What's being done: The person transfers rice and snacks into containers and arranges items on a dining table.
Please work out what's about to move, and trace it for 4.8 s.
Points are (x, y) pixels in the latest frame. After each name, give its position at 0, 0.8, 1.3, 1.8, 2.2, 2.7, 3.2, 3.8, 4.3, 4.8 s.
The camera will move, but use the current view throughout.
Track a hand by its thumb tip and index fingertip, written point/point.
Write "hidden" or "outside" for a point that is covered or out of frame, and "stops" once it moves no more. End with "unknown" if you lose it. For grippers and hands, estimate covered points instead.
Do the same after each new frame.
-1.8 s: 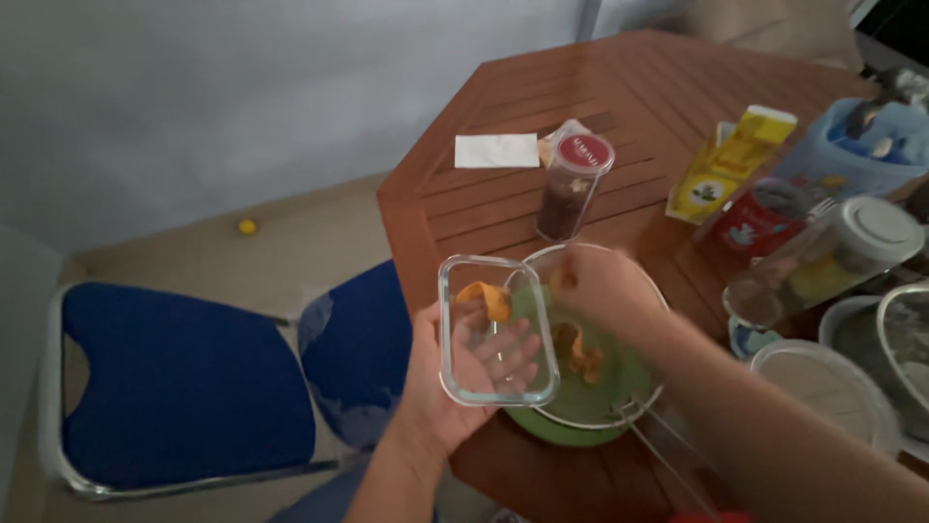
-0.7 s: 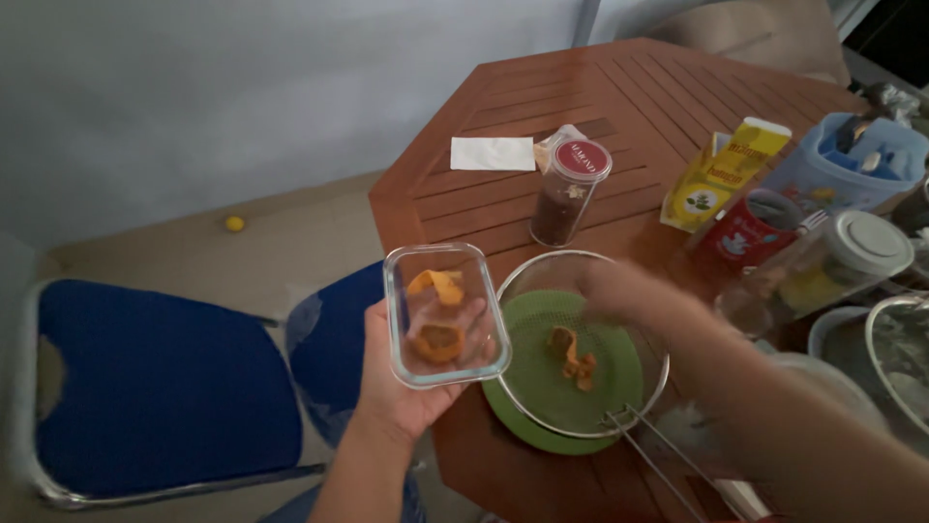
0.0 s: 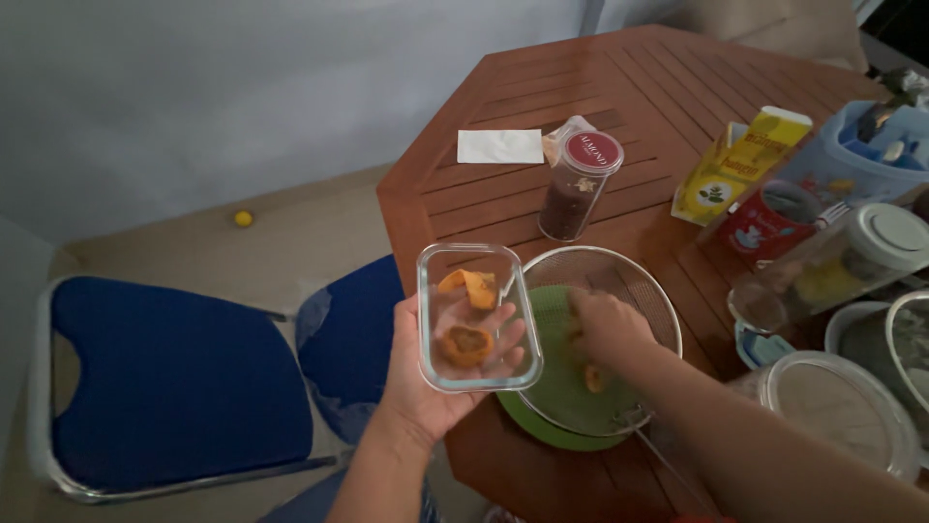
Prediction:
rectangular glass food container: (478, 317) (511, 324) (524, 335) (508, 326) (511, 322) (512, 329) (535, 334) (565, 285) (598, 275) (618, 310)
mint green container lid: (761, 346) (761, 346) (761, 346) (761, 346) (761, 346) (761, 346) (761, 346) (761, 346) (749, 287) (730, 194)
round orange fried snack: (466, 346) (496, 352) (508, 358) (502, 363) (502, 357) (504, 367) (524, 367) (553, 337) (590, 326) (615, 359)
folded orange fried snack: (576, 331) (593, 288) (555, 306) (510, 330) (503, 324) (513, 336) (541, 349) (609, 338) (715, 295) (776, 319)
small orange fried snack: (594, 379) (594, 379) (594, 379) (594, 379) (597, 333) (602, 277) (549, 321) hidden (809, 263) (862, 275)
left hand: (420, 292)/(487, 290) (458, 292)/(519, 294) (464, 295)/(536, 298) (457, 294)/(527, 292) (458, 290)/(522, 292) (460, 296)/(525, 297) (475, 287)/(544, 290) (475, 236)/(584, 241) (504, 237)/(611, 235) (541, 265)/(631, 261)
right hand: (574, 340)/(575, 308) (580, 308)/(599, 298) (518, 274)/(538, 284) (589, 304)/(590, 299) (579, 365)/(579, 357) (575, 298)/(601, 281) (507, 315)/(499, 270) (765, 220)/(761, 206) (605, 352)/(592, 333) (712, 203)/(711, 192)

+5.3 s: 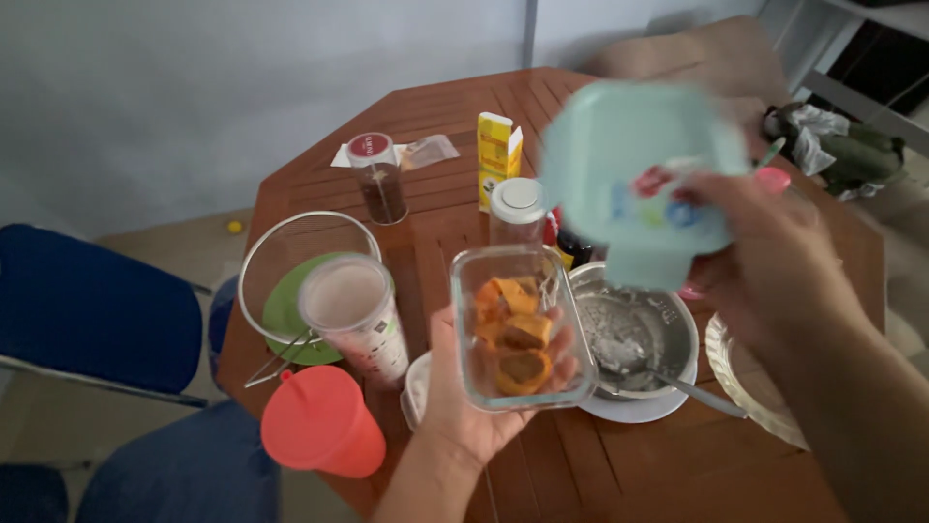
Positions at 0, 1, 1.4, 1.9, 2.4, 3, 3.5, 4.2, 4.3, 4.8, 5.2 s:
rectangular glass food container: (520, 328) (541, 314) (530, 320) (560, 335) (551, 351) (561, 354) (505, 270) (545, 329) (542, 330) (564, 331) (535, 370)
mint green container lid: (643, 174) (550, 299) (530, 312) (558, 330) (552, 348) (562, 354) (509, 258) (548, 324) (546, 324) (572, 317) (544, 357)
left hand: (454, 301)/(532, 294) (452, 242)/(519, 266) (483, 273)/(513, 287) (512, 275)/(527, 295) (471, 262)/(522, 277) (496, 264)/(521, 273) (422, 249)/(453, 237) (460, 281)/(509, 296) (462, 284)/(508, 297) (486, 237)/(509, 253) (258, 203)/(285, 193)
right hand: (696, 179)/(677, 187) (587, 275)/(565, 284) (560, 286)/(548, 304) (570, 252)/(541, 296) (548, 263)/(513, 308) (568, 291)/(535, 315) (621, 229)/(541, 255) (604, 269)/(565, 299) (604, 268)/(567, 299) (634, 292)/(595, 307) (604, 351)/(593, 355)

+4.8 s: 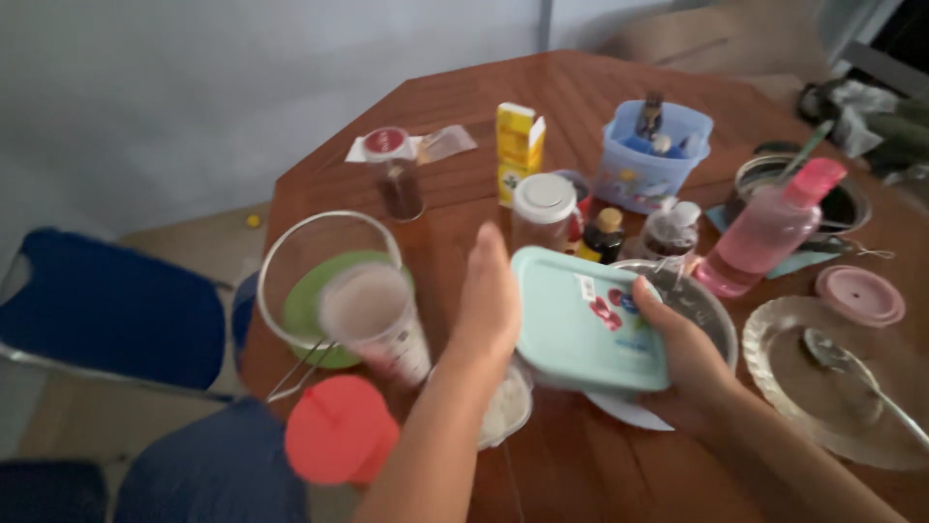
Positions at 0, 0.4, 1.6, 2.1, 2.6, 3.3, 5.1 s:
rectangular glass food container: (584, 337) (528, 375) (463, 316) stops
mint green container lid: (588, 320) (532, 360) (459, 305) stops
wire mesh strainer with handle: (330, 280) (330, 280) (354, 265) (364, 174) (338, 134) (433, 129) (581, 258)
green plate: (341, 307) (341, 307) (351, 290) (363, 238) (353, 222) (474, 237) (599, 285)
left hand: (486, 236)/(508, 249) (243, 215)/(271, 201) (337, 331)/(339, 318) (340, 277)/(350, 264) (327, 261)/(335, 245) (405, 290)/(410, 271) (523, 363)/(525, 350)
right hand: (640, 283)/(600, 301) (611, 344)/(599, 348) (612, 375)/(639, 364) (647, 363)/(675, 341) (665, 363)/(682, 319) (774, 354)/(784, 350) unknown

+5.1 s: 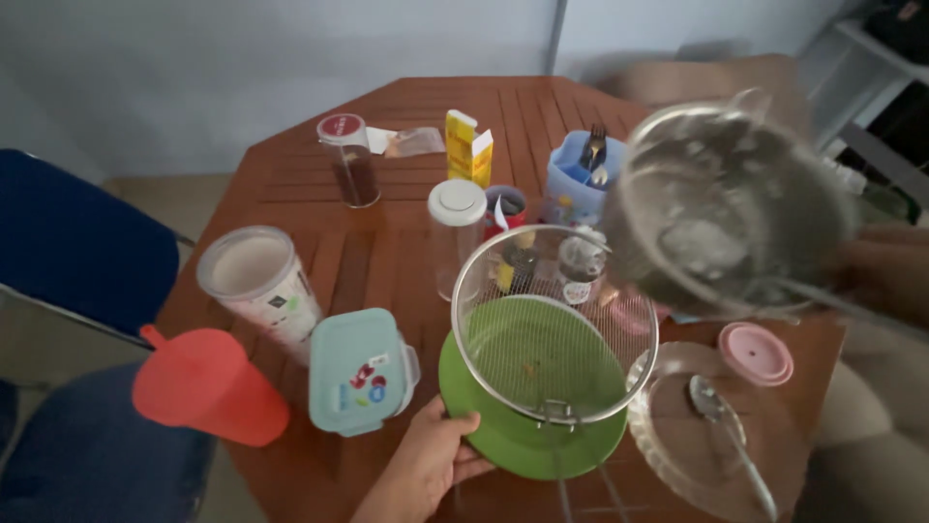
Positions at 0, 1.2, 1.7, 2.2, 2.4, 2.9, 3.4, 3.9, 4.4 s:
wire mesh strainer with handle: (555, 324) (507, 375) (514, 376) (526, 382) (531, 380) (532, 376) (590, 383) (698, 413) (686, 403)
green plate: (533, 386) (570, 422) stops
steel steamer basket: hidden (536, 339) (528, 338) (543, 346) (549, 345) (561, 343) (657, 341) (809, 397) (777, 391)
rice-covered serving spoon: hidden (571, 390) (590, 385) (590, 385) (590, 385) (590, 385) (671, 390) (772, 438) (763, 434)
metal tablespoon: (729, 433) hidden (708, 433) (689, 346) (593, 377) (577, 376) (653, 383) (751, 428) (738, 418)
left hand: (472, 411)/(480, 396) (418, 413)/(418, 415) (474, 360)/(444, 349) (470, 354)/(444, 348) (480, 354)/(441, 346) (491, 359)/(465, 360) (547, 336)/(519, 347) (655, 376)/(633, 387) (653, 361)/(591, 368)

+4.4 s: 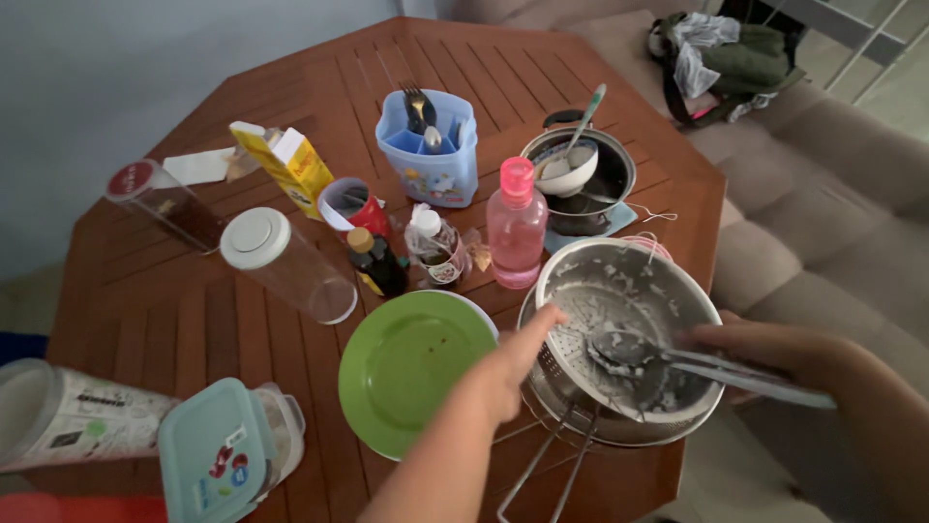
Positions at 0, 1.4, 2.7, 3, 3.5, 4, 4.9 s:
wire mesh strainer with handle: (621, 352) (508, 299) (482, 297) (494, 266) (410, 257) (253, 295) outside
green plate: (418, 373) (418, 373) (478, 317) (502, 285) (434, 282) (304, 326) outside
steel steamer basket: (629, 328) (510, 267) (485, 278) (496, 246) (408, 234) (241, 279) outside
rice-covered serving spoon: (682, 365) (565, 296) (529, 317) (552, 278) (471, 250) (317, 262) outside
metal tablespoon: (668, 354) (557, 296) (523, 314) (542, 278) (459, 252) (303, 265) outside
clear glass plate: (624, 385) (505, 326) (476, 304) (499, 273) (428, 272) (288, 319) outside
pale blue-white plate: (436, 368) hidden (481, 325) (507, 295) (442, 289) (312, 327) outside
left hand: (566, 321)/(527, 339) (426, 238)/(459, 262) (405, 252)/(436, 262) (423, 241)/(445, 261) (318, 244)/(356, 284) (141, 341)/(211, 362) outside
right hand: (682, 339)/(686, 351) (570, 271)/(559, 301) (547, 267)/(527, 281) (558, 216)/(543, 251) (472, 196)/(481, 236) (273, 202)/(285, 252) outside

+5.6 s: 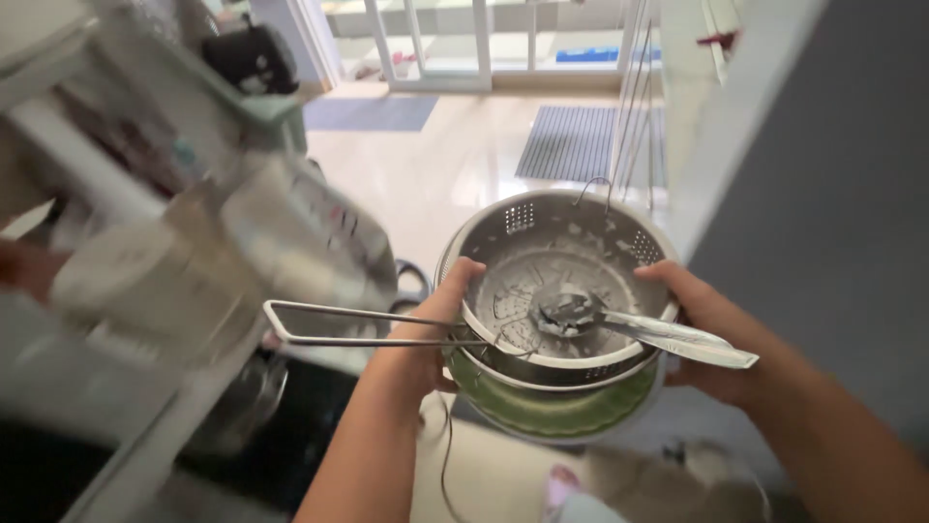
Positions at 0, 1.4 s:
wire mesh strainer with handle: (553, 298) (680, 77)
green plate: (552, 353) (656, 103)
steel steamer basket: (562, 282) (693, 66)
rice-covered serving spoon: (621, 325) (700, 96)
metal tablespoon: (610, 318) (698, 92)
clear glass plate: (552, 341) (662, 97)
pale blue-white plate: (556, 360) (655, 107)
left hand: (477, 265)/(492, 318) (641, 22)/(646, 82)
right hand: (646, 271)/(618, 302) (750, 61)/(720, 91)

